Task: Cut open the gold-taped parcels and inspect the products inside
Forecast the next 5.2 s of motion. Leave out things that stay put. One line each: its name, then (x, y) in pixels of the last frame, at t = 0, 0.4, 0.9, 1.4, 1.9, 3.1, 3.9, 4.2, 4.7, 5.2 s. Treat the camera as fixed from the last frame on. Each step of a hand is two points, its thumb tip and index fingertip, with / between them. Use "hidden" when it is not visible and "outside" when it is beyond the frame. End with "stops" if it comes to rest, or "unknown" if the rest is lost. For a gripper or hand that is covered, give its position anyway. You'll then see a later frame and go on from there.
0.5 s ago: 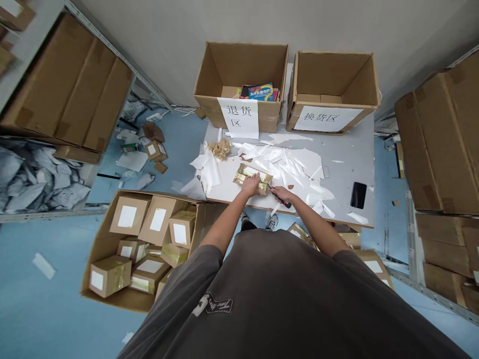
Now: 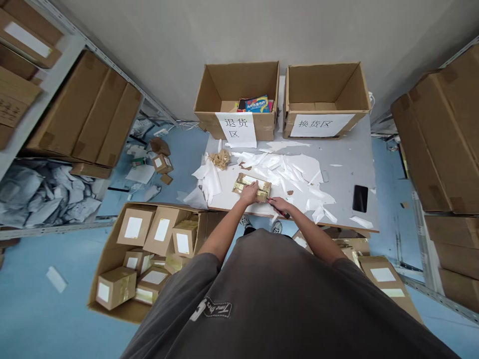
small gold-taped cardboard parcel: (253, 187) (253, 187) (254, 190) (254, 193) (251, 192) (246, 195) (242, 192) stops
red and black utility knife: (278, 207) (284, 208) (278, 194) (283, 195) (267, 189) (259, 194) (299, 205) (303, 197) (301, 204) (301, 204)
left hand: (259, 203)/(260, 186) (258, 193)/(259, 177) (261, 192)/(258, 181) (260, 193)/(258, 183) (248, 197)/(244, 188) (235, 196)/(235, 189) (239, 196)/(235, 187) (240, 196)/(235, 187) (225, 195)/(223, 186) (237, 204)/(239, 202)
right hand: (266, 201)/(272, 205) (277, 199)/(280, 207) (271, 198)/(275, 194) (280, 196)/(283, 195) (256, 187)/(262, 187) (249, 195)/(257, 195) (297, 196)/(301, 203) (296, 195)/(300, 195) (250, 201)/(254, 194) (241, 198)/(250, 184)

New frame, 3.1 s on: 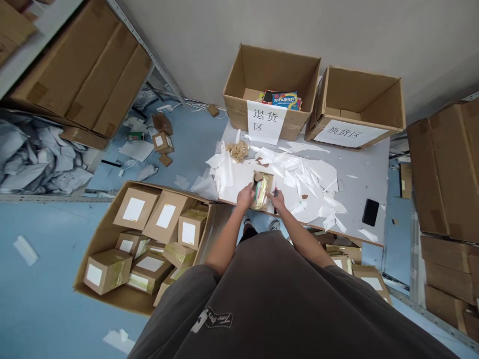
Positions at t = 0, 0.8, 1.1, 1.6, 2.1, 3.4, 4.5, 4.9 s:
small gold-taped cardboard parcel: (263, 191) (258, 188) (259, 189) (258, 190) (258, 189) (254, 190) (240, 179) (231, 178)
red and black utility knife: (275, 192) (312, 209) (317, 202) (314, 208) stops
green and pink product box: hidden hidden hidden (258, 191) (258, 191) (258, 191) (244, 176) (244, 175)
left hand: (252, 191)/(252, 183) (256, 191)/(252, 182) (257, 192)/(252, 182) (242, 189)/(240, 179) (253, 200)/(254, 198) (257, 209)/(256, 209) (241, 201)/(233, 185) (239, 199)/(230, 183)
right hand: (266, 192)/(273, 193) (313, 200)/(315, 208) (312, 199)/(315, 199) (267, 198)/(270, 192) (258, 194)/(268, 181) (266, 190)/(267, 194) (234, 184)/(246, 172) (236, 180)/(250, 166)

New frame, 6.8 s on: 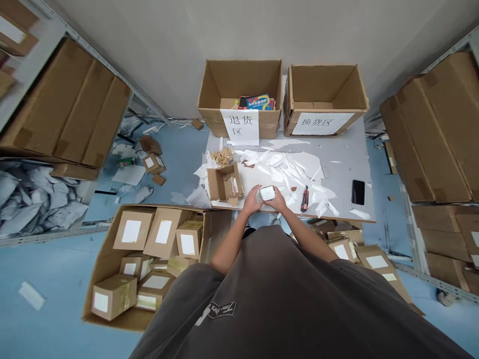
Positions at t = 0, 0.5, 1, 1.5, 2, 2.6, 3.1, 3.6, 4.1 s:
left hand: (261, 201)/(262, 187) (265, 200)/(265, 188) (265, 201)/(263, 188) (261, 199)/(263, 185) (269, 191)/(261, 182) (266, 194)/(269, 188) (263, 188)/(268, 184) (259, 200)/(266, 184) (268, 201)/(264, 185)
right hand: (264, 201)/(269, 185) (265, 202)/(268, 185) (263, 202)/(268, 185) (264, 199)/(265, 186) (265, 199)/(269, 183) (264, 198)/(264, 184) (264, 199)/(266, 185) (264, 199)/(266, 184) (274, 191)/(271, 186)

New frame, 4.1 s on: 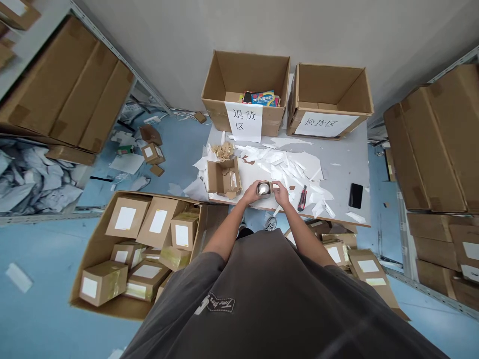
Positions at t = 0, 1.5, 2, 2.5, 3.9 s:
white bottle with silver lid: (263, 188) (267, 164) (264, 154) (266, 162) (268, 163)
left hand: (266, 198)/(263, 182) (275, 180)/(264, 156) (271, 171)/(255, 139) (271, 161)/(263, 130) (270, 172)/(263, 143)
right hand: (273, 189)/(271, 184) (273, 163)/(276, 151) (261, 183)/(275, 147) (264, 187)/(272, 150) (265, 183)/(275, 154)

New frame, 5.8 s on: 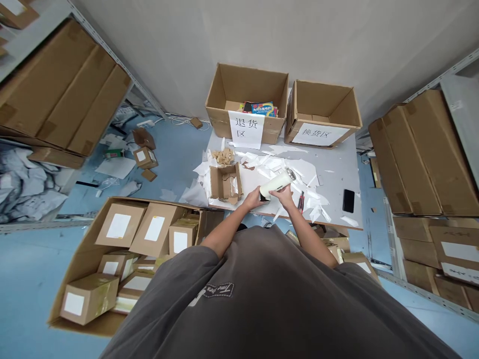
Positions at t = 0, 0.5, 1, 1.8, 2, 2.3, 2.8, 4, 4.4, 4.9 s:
white bottle with silver lid: (277, 183) (280, 187) (277, 187) (275, 188) (272, 189) (265, 190) (260, 194) hidden hidden hidden
left hand: (266, 204)/(264, 189) (268, 201)/(263, 190) (267, 202)/(261, 190) (266, 204)/(261, 193) (265, 204)/(262, 192) (265, 198)/(266, 180) (265, 199)/(259, 190) (255, 200)/(258, 194) (258, 202)/(258, 197) (258, 206)/(252, 191)
right hand: (269, 191)/(278, 178) (274, 192)/(279, 186) (270, 190)/(277, 183) (267, 195)/(278, 183) (264, 198)/(273, 187) (260, 199)/(267, 187) (261, 204)/(263, 189) (261, 199)/(264, 197) (261, 201)/(262, 201) (261, 207)/(266, 196)

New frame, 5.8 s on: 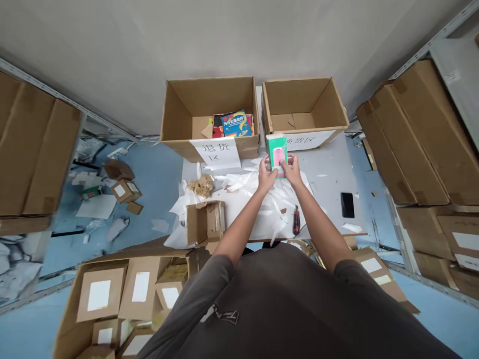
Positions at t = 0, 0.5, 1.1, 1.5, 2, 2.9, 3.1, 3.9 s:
small gold-taped cardboard parcel: (206, 222) (206, 222) (206, 222) (212, 227) (219, 223) outside outside hidden
green and pink product box: (278, 154) (278, 116) (303, 119) stops
left hand: (274, 168)/(266, 154) (283, 105)/(274, 96) (230, 183)/(230, 172) (214, 249)/(211, 239) (221, 247)/(219, 248) (429, 353)/(426, 349) outside (345, 248)/(350, 234)
right hand: (281, 159)/(284, 154) (293, 106)/(296, 99) (244, 177)/(243, 165) (220, 242)/(216, 230) (236, 237)/(235, 236) outside outside (383, 258)/(395, 247)

